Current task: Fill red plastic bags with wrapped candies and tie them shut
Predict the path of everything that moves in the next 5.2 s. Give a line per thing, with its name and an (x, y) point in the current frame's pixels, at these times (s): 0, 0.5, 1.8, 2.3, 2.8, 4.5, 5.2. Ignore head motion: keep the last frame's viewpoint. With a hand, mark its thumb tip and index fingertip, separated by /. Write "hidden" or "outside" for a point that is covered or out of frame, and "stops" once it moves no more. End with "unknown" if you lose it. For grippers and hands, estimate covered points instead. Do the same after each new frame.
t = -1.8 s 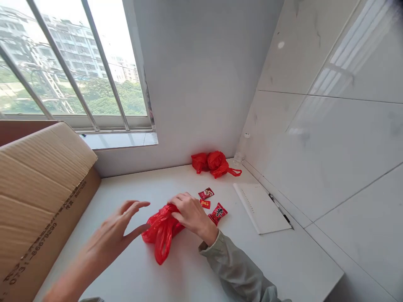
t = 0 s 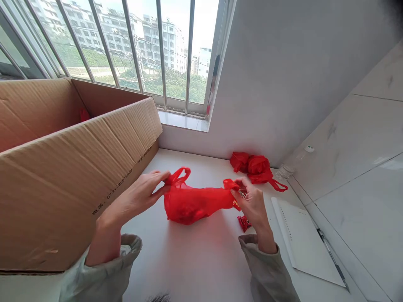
red plastic bag: (195, 202) (199, 207) (188, 210) (190, 221) (184, 219) (188, 214) (192, 213)
left hand: (171, 184)/(168, 190) (184, 221)/(186, 219) unknown
right hand: (234, 190)/(231, 187) (232, 210)/(216, 204) (211, 240)/(209, 207) (220, 229)/(214, 219) (195, 220)/(187, 208) (244, 205)/(242, 199) (204, 226)/(201, 205)

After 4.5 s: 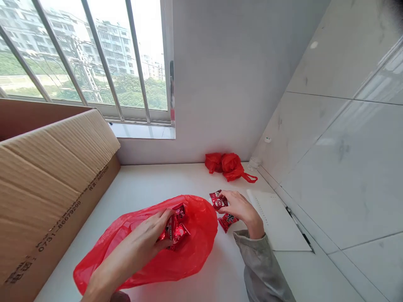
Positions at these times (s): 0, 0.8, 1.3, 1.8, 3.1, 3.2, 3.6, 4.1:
small red and white wrapped candy: (218, 200) (212, 200) (209, 200) stops
long red candy packet with black lettering: hidden (182, 236) (181, 254) (183, 255) (210, 212) (210, 212) (238, 191) (251, 185)
left hand: (168, 235)/(174, 222) (178, 235)/(163, 248) unknown
right hand: (222, 211)/(219, 205) (175, 253)/(169, 229) (175, 282)/(183, 254) (180, 277)/(194, 260) (206, 220)/(212, 223) (207, 219)/(212, 222) (232, 196)/(234, 194) (245, 189)/(245, 188)

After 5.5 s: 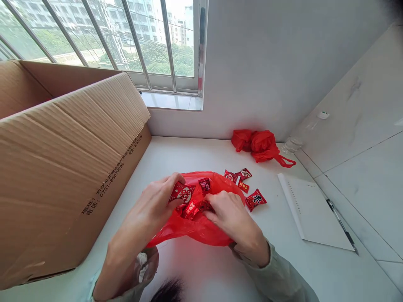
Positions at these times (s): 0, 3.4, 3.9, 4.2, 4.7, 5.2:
red plastic bag: (195, 210) hidden (199, 222) (199, 224) (197, 223) hidden
dark red candy with white oval logo: (183, 193) (195, 193) stops
red candy packet with black and white print: hidden (211, 206) (216, 207) (216, 206) (214, 213) (230, 193)
right hand: (212, 209)/(213, 211) (189, 208)/(186, 208) (223, 197)/(211, 187) (215, 214)/(209, 190) (216, 214)/(210, 206) (229, 193)/(232, 195)

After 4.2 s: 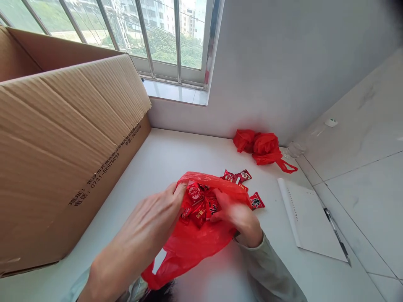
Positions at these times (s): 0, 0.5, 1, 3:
red candy packet with black and white print: (213, 206) (211, 213) (229, 194) hidden
right hand: (212, 215)/(207, 189) (213, 215)/(207, 206) (228, 194)/(232, 197) (210, 204)/(199, 206)

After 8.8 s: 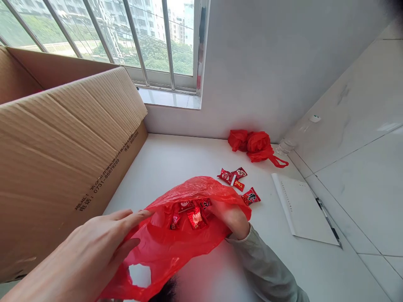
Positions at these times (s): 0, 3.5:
red plastic bag: (179, 231) (181, 217)
dark red candy with white oval logo: (185, 205) (176, 205)
left hand: (137, 225)/(151, 229) (107, 216)/(150, 223)

